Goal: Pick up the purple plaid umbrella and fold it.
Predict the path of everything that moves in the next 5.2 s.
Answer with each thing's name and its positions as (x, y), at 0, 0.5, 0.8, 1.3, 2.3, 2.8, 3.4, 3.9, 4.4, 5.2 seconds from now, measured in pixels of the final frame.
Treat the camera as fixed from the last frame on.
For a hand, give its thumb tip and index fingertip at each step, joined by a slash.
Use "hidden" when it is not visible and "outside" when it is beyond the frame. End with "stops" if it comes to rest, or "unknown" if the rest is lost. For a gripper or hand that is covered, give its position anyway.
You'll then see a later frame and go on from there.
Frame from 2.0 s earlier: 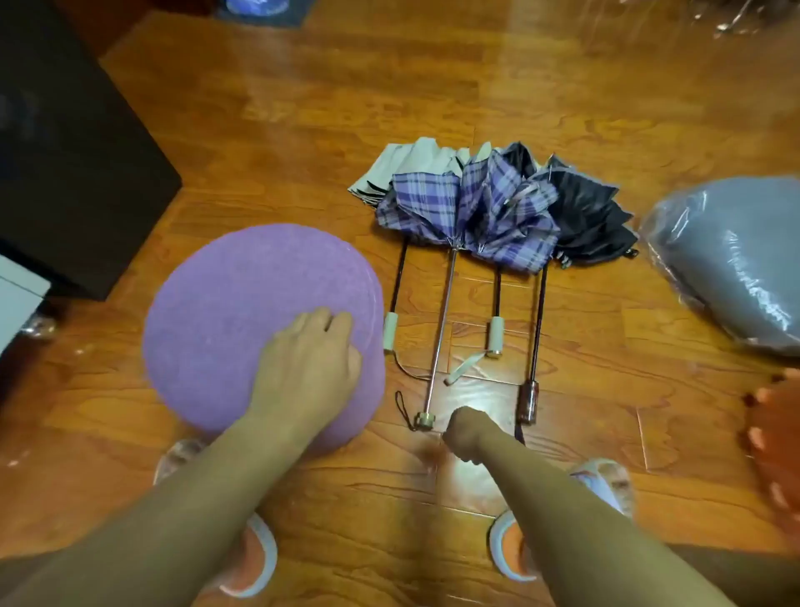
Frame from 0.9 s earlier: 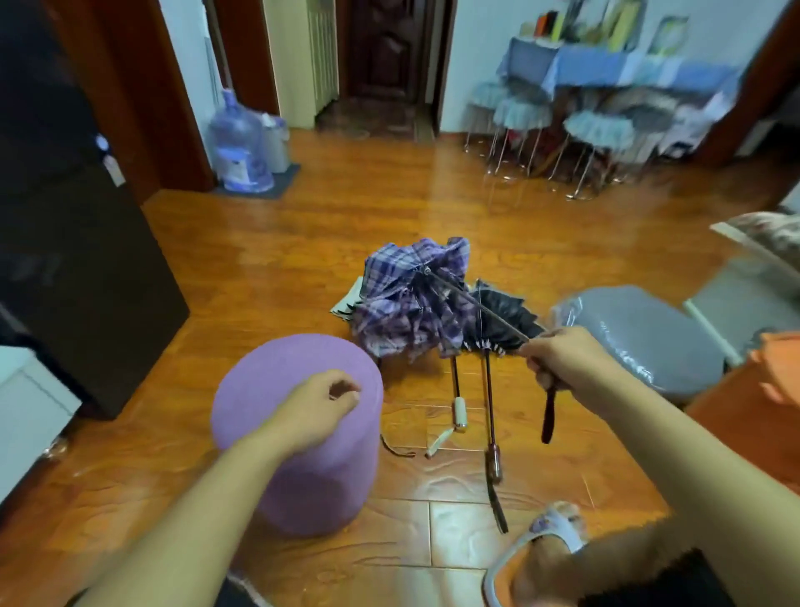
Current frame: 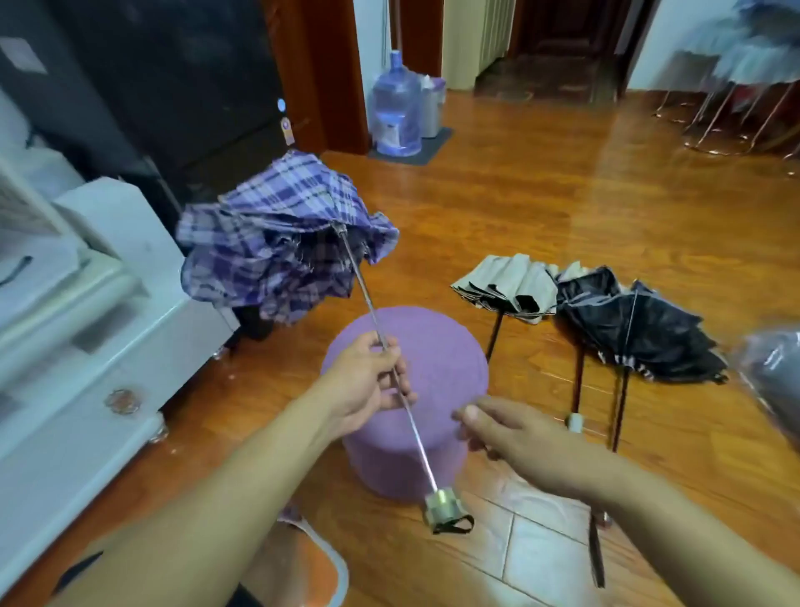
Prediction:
purple plaid umbrella: (300, 250) (557, 330) (603, 467) (582, 464) (600, 518) (573, 501) (529, 458) (453, 400) (407, 383) (389, 383)
left hand: (396, 354)/(395, 345) (360, 374)/(325, 405) (375, 413)/(340, 434) (356, 370)/(342, 344) (347, 385)/(333, 362) (406, 451)/(389, 371) (397, 371)/(399, 374) (556, 112)/(527, 99) (431, 248)/(409, 236) (345, 352)/(341, 310)
right hand: (458, 412)/(458, 429) (591, 389)/(602, 296) (585, 487)/(579, 396) (580, 456)/(576, 424) (550, 478)/(536, 438) (525, 439)/(514, 409) (496, 471)/(496, 407) (520, 283)/(500, 244) (421, 216)/(408, 197) (324, 259)/(314, 217)

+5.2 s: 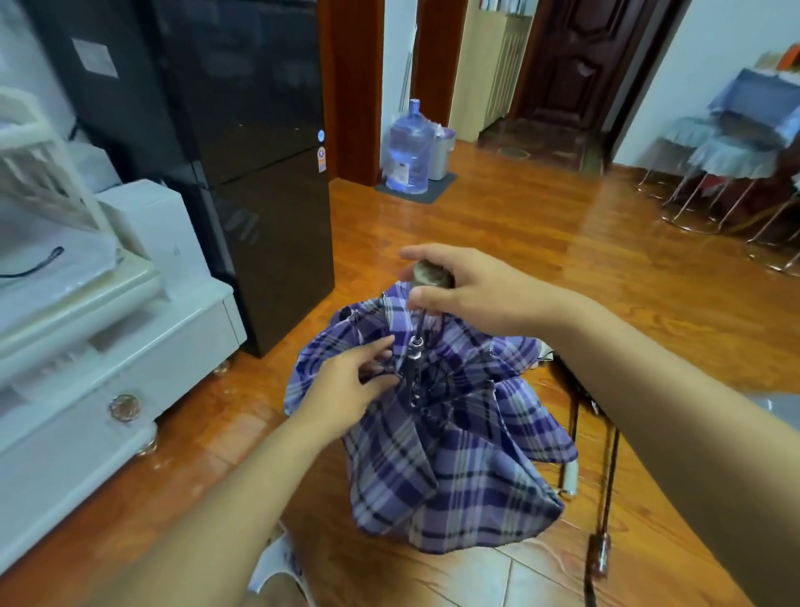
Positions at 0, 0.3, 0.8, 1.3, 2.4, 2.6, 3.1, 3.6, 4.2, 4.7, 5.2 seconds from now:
purple plaid umbrella: (428, 413) (424, 408) (408, 403) (396, 392) (393, 394) (393, 395) (399, 403) (395, 406) (411, 405) (414, 406) (415, 418)
left hand: (393, 379)/(391, 338) (397, 357)/(394, 338) (403, 346)/(392, 325) (403, 353)/(407, 329) (408, 346)/(406, 313) (408, 342)/(392, 314) (399, 342)/(393, 331) (402, 343)/(403, 312) (418, 342)/(418, 331) (436, 338)/(424, 336) (436, 347)/(429, 351)
right hand: (412, 292)/(399, 252) (389, 289)/(388, 235) (427, 383)/(445, 356) (417, 353)/(460, 296) (399, 345)/(402, 324) (389, 352)/(396, 313) (450, 342)/(441, 300) (429, 361)/(391, 336) (386, 227)/(374, 259) (394, 246)/(378, 260) (402, 303)/(393, 314)

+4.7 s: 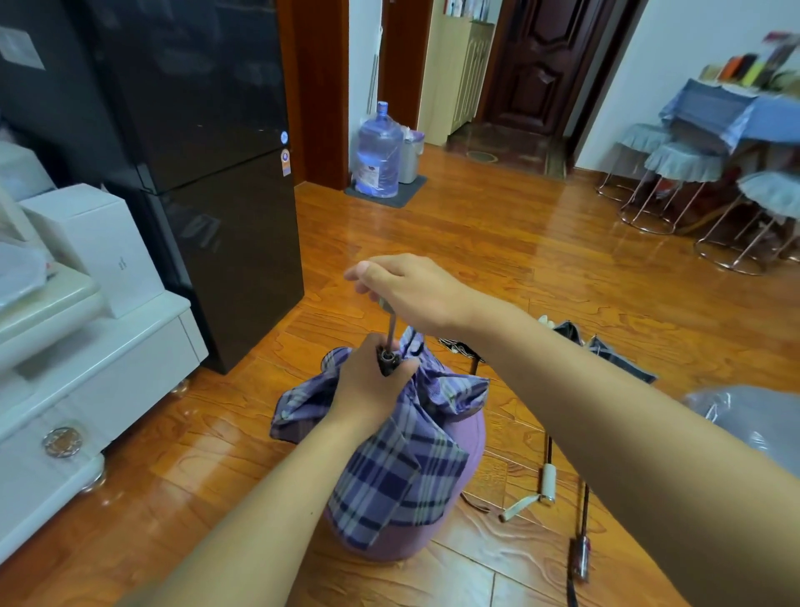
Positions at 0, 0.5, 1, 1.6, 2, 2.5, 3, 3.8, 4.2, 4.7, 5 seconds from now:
purple plaid umbrella: (390, 432) (392, 443) (391, 441) (388, 442) (388, 427) (398, 429) (400, 434) (415, 414) (432, 388) (421, 417) (408, 420)
left hand: (412, 354)/(399, 352) (412, 363)/(404, 367) (413, 361)/(408, 369) (413, 371)/(403, 338) (390, 348)/(397, 325) (403, 344)/(411, 327) (393, 351)/(399, 334) (350, 403)/(340, 383) (361, 401)/(355, 376) (350, 370)/(357, 382) (347, 364)/(344, 381)
right hand: (363, 258)/(346, 273) (374, 319)/(365, 330) (378, 306)/(361, 311) (379, 315)/(368, 318) (408, 358)/(412, 351) (414, 331)/(420, 357) (465, 356)/(462, 374) (544, 364)/(520, 381) (508, 384)/(514, 392) (531, 418)/(513, 420) (517, 445)/(506, 441)

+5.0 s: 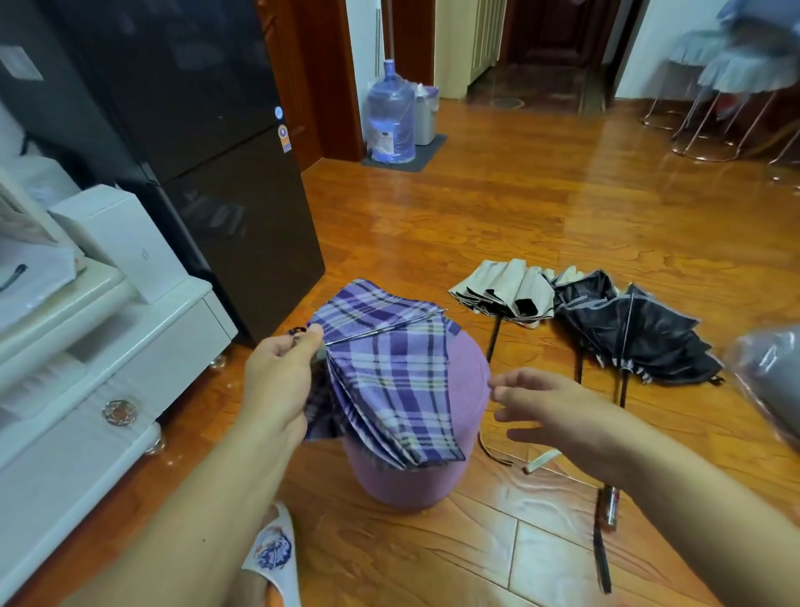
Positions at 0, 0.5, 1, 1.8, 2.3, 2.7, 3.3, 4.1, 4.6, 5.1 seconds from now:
purple plaid umbrella: (385, 373) (443, 378) (429, 376) (430, 397) (423, 412) (433, 402) (448, 400) (437, 412) (429, 412) (417, 399)
left hand: (320, 323)/(320, 340) (379, 381)/(379, 354) (381, 364)/(375, 347) (392, 373)/(412, 374) (394, 367)/(413, 365) (383, 365)/(399, 355) (381, 397)/(432, 408) (384, 379)/(417, 384) (386, 377)/(384, 352) (355, 351)/(361, 352)
right hand: (492, 391)/(484, 388) (522, 321)/(513, 332) (534, 355)/(529, 335) (503, 389)/(510, 352) (465, 437)/(470, 411) (484, 410)/(479, 397) (551, 363)/(505, 374) (516, 407)/(527, 400) (540, 358)/(517, 338) (426, 548)/(398, 527)

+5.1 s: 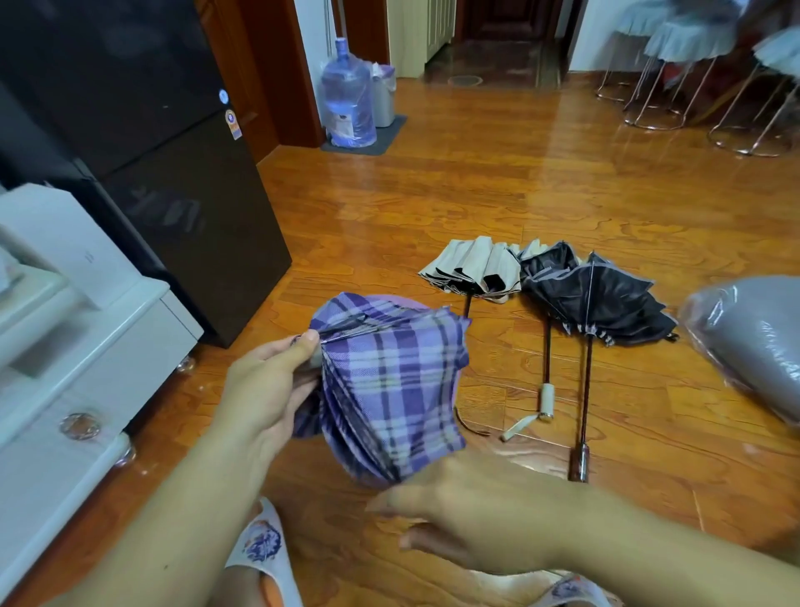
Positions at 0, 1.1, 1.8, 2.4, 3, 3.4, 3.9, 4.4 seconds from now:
purple plaid umbrella: (385, 378) (407, 434) (410, 467) (409, 440) (409, 456) (420, 409) (401, 409) (407, 391)
left hand: (318, 336)/(325, 337) (362, 397)/(382, 378) (443, 388)/(434, 389) (388, 355)/(387, 364) (394, 351)/(400, 343) (364, 383)/(367, 354) (357, 357)/(351, 348) (327, 333)/(325, 331)
right hand: (398, 519)/(370, 503) (507, 357)/(498, 352) (447, 369)/(427, 357) (496, 337)/(488, 323) (471, 358)/(484, 365) (513, 295)/(510, 310) (504, 368)/(493, 374) (511, 329)/(503, 339)

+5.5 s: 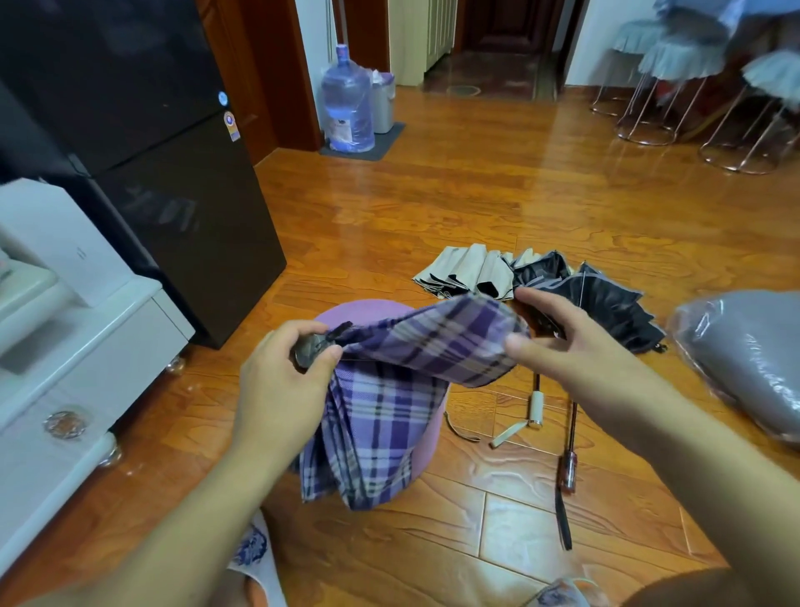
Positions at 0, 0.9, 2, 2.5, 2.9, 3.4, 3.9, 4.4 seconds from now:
purple plaid umbrella: (394, 386) (401, 409) (389, 410) (388, 414) (406, 389) (430, 416) (430, 447) (420, 373)
left hand: (335, 346)/(330, 332) (349, 370)/(352, 351) (345, 363)/(346, 346) (327, 336)/(313, 353) (332, 351)/(323, 351) (352, 393)/(357, 367) (353, 380)/(350, 370) (340, 343)/(344, 353)
right hand: (498, 340)/(505, 294) (486, 338)/(470, 316) (494, 365)/(474, 364) (459, 375)/(441, 366) (395, 536)/(367, 503) (508, 314)/(505, 318) (438, 451)/(438, 353) (427, 454)/(419, 341)

